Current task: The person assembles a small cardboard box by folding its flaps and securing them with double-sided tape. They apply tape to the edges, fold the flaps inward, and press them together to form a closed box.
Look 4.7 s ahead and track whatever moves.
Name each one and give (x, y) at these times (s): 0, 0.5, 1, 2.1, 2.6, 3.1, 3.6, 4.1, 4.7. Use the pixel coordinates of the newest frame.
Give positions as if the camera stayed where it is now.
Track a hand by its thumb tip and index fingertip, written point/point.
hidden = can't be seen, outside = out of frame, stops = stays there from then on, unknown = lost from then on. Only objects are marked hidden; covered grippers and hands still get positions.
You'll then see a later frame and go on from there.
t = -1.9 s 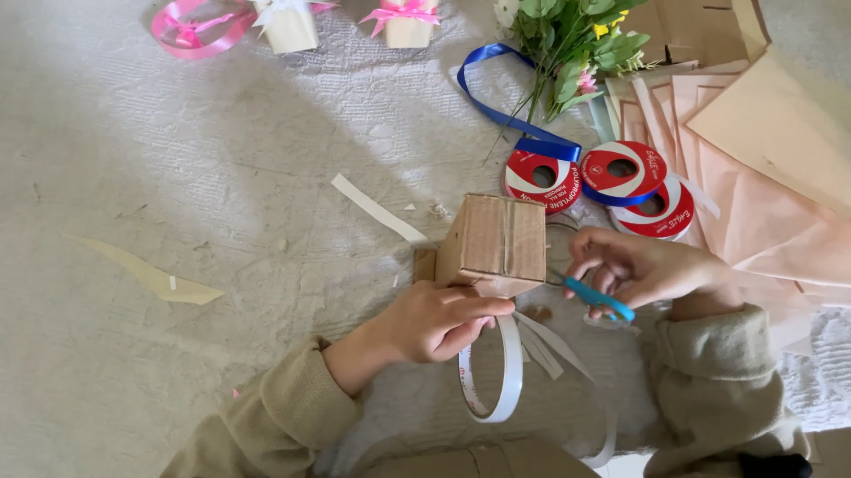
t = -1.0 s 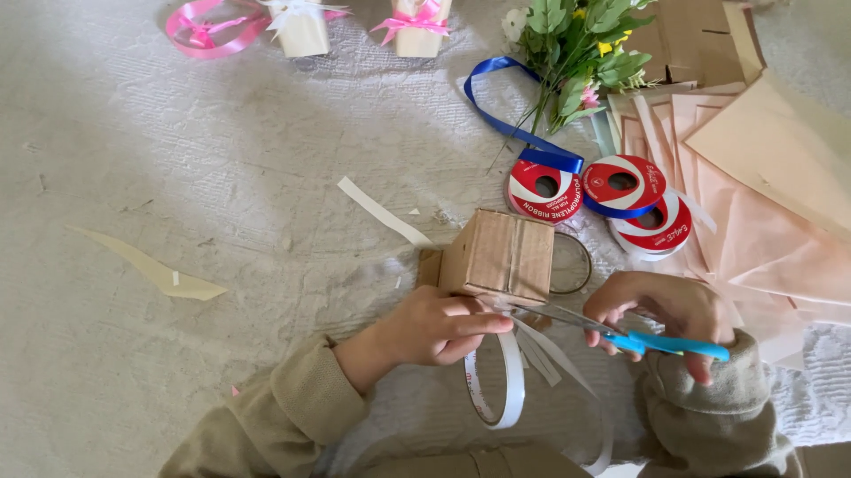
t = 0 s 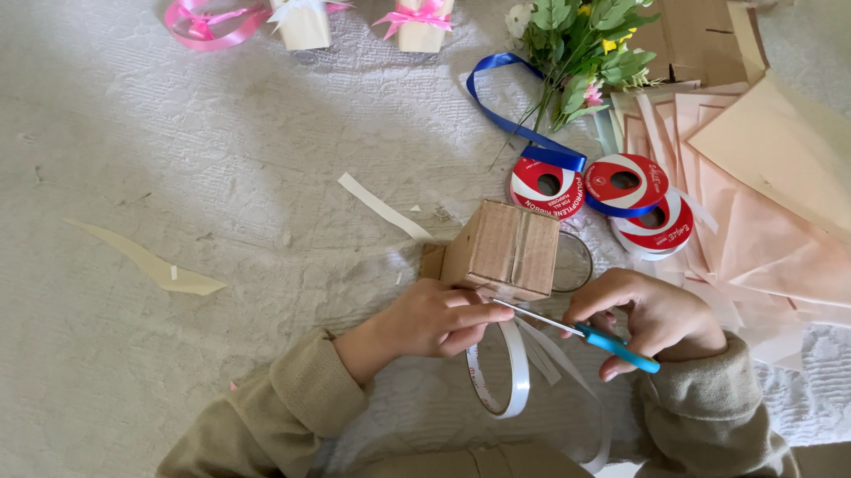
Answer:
small brown cardboard box: (503, 251) (506, 220) (480, 180) (488, 189) (500, 213) (508, 229) (506, 228) (508, 242) (506, 245)
white double-sided tape roll: (497, 368) (487, 355) (490, 330) (448, 286) (440, 304) (450, 308) (451, 308) (455, 311) (441, 318)
blue-handled scissors: (582, 332) (580, 332) (633, 255) (541, 264) (554, 267) (583, 275) stops
left hand: (476, 312)/(505, 312) (476, 303)/(498, 304) (475, 301)/(492, 264) (428, 248)/(440, 246) (476, 284)/(438, 260) (479, 292)/(450, 265) (480, 292)/(451, 267) (478, 301)/(450, 271) (473, 299)/(449, 279)
right hand: (607, 384)/(561, 333) (594, 380)/(554, 336) (641, 306)/(609, 258) (510, 267)/(515, 247) (512, 291)/(516, 293) (600, 217)/(575, 174) (517, 206)/(529, 176) (522, 259)/(524, 231) (510, 281)/(545, 243)

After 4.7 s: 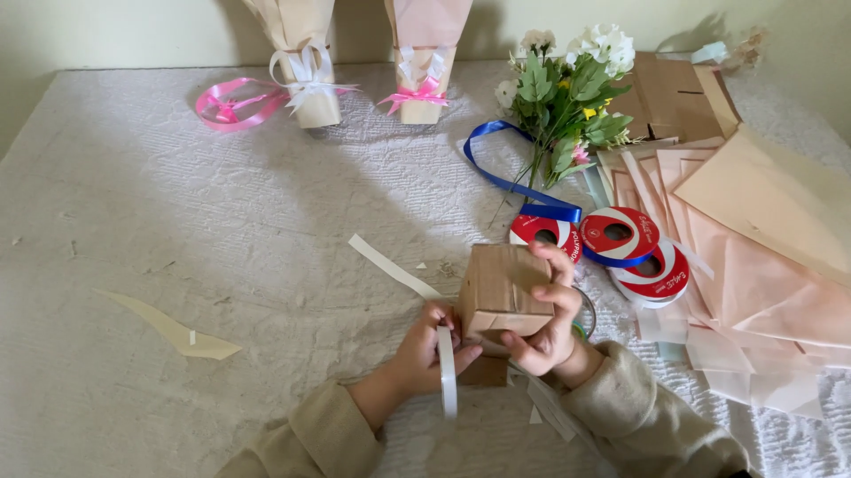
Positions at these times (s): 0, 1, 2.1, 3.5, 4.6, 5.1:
small brown cardboard box: (505, 297) (496, 281) (503, 296) (493, 297) stops
white double-sided tape roll: (447, 370) (424, 361) (420, 373) (427, 365) stops
left hand: (477, 350)/(453, 332) (463, 316)/(456, 303) (477, 352)/(458, 274) (470, 349)/(452, 290) stops
right hand: (510, 333)/(538, 297) (495, 306)/(499, 256) (512, 338)/(500, 307) (508, 326)/(528, 286) stops

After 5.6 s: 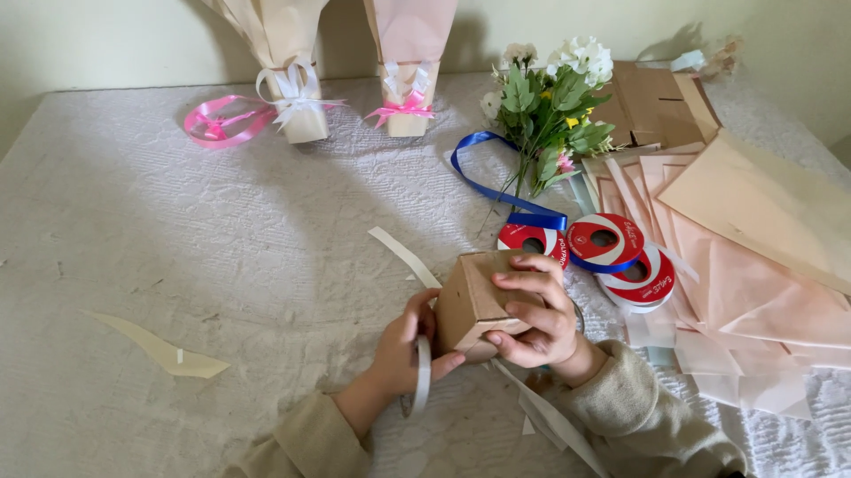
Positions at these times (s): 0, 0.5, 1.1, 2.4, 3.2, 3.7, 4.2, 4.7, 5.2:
small brown cardboard box: (479, 305) (498, 323) (487, 342) (483, 334) stops
white double-sided tape roll: (418, 376) (428, 379) (428, 395) (425, 381) stops
left hand: (461, 359)/(440, 294) (519, 342)/(531, 279) (496, 355)/(506, 299) (485, 341)/(501, 290) stops
right hand: (490, 336)/(513, 312) (494, 355)/(500, 346) (497, 373)/(492, 353) (488, 367)/(507, 342) stops

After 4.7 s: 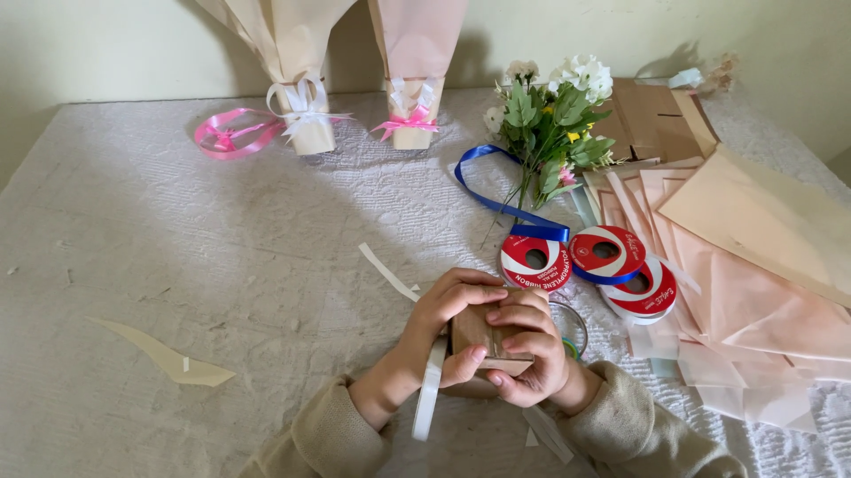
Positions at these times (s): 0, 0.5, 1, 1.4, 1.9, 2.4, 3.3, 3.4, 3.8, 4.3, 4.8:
small brown cardboard box: (487, 340) (488, 340) (487, 340) (487, 339) (487, 339) (486, 336) (498, 330) (504, 332) (507, 337) (491, 342) (494, 340)
white double-sided tape roll: (429, 388) (431, 390) (431, 390) (432, 388) (432, 385) (435, 383) (462, 393) (468, 398) (473, 408) (394, 365) (395, 321)
left hand: (489, 348)/(504, 298) (490, 348)/(503, 299) (488, 347)/(503, 298) (490, 348)/(503, 299) (488, 347)/(502, 299) (486, 343)/(500, 292) (512, 356)/(494, 318) (518, 355)/(507, 324) (529, 372)/(517, 352) (387, 331)/(399, 316) (459, 394)/(459, 255)
right hand: (493, 372)/(509, 347) (492, 374)/(510, 347) (492, 372)/(509, 347) (492, 373)/(508, 347) (492, 372)/(509, 347) (488, 367)/(494, 338) (500, 364)/(505, 300) (505, 366)/(507, 304) (520, 381)/(514, 325) (504, 375)/(509, 326) (518, 381)/(493, 315)

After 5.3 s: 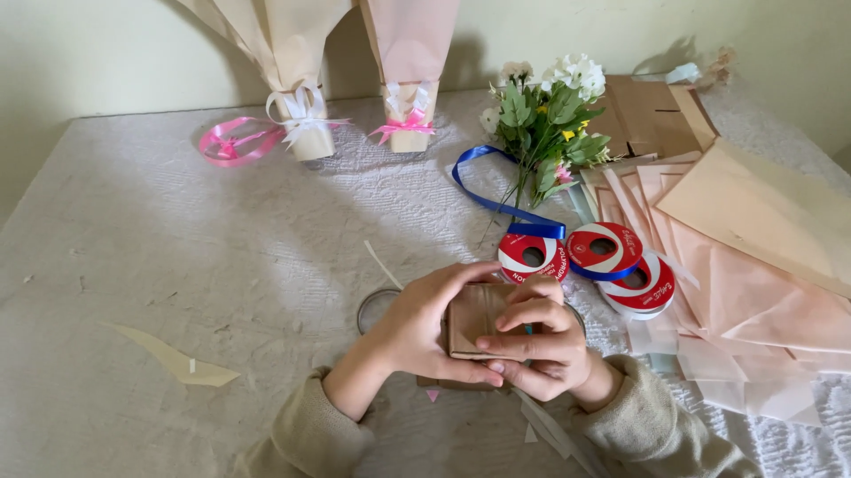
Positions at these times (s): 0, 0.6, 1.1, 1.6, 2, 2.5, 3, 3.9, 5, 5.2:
left hand: (496, 380)/(499, 267) (519, 362)/(492, 286) (495, 373)/(486, 291) (491, 377)/(481, 292) (490, 375)/(478, 290) (489, 376)/(478, 291) (490, 375)/(477, 289) (487, 374)/(472, 280) (496, 376)/(493, 333) (496, 371)/(501, 358)
right hand: (495, 364)/(484, 349) (511, 369)/(506, 272) (499, 378)/(501, 302) (499, 381)/(499, 304) (498, 381)/(499, 303) (499, 382)/(497, 303) (498, 380)/(498, 302) (495, 384)/(501, 298) (498, 377)/(494, 336) (495, 375)/(492, 338)

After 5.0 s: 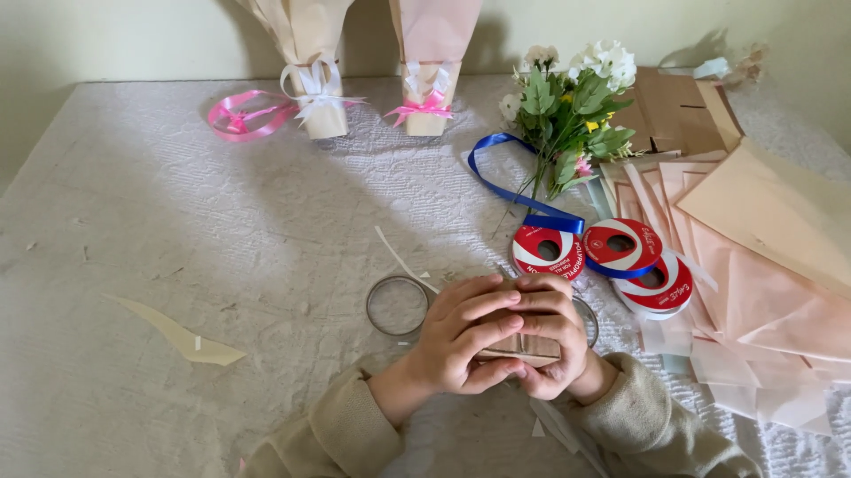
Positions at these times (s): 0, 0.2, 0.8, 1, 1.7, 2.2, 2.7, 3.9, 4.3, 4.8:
left hand: (518, 366)/(518, 322) (518, 361)/(525, 348) (515, 356)/(513, 347) (515, 355)/(513, 345) (516, 352)/(514, 344) (515, 355)/(516, 343) (515, 353)/(513, 344) (515, 356)/(512, 315) (516, 353)/(517, 333) (509, 360)/(528, 358)

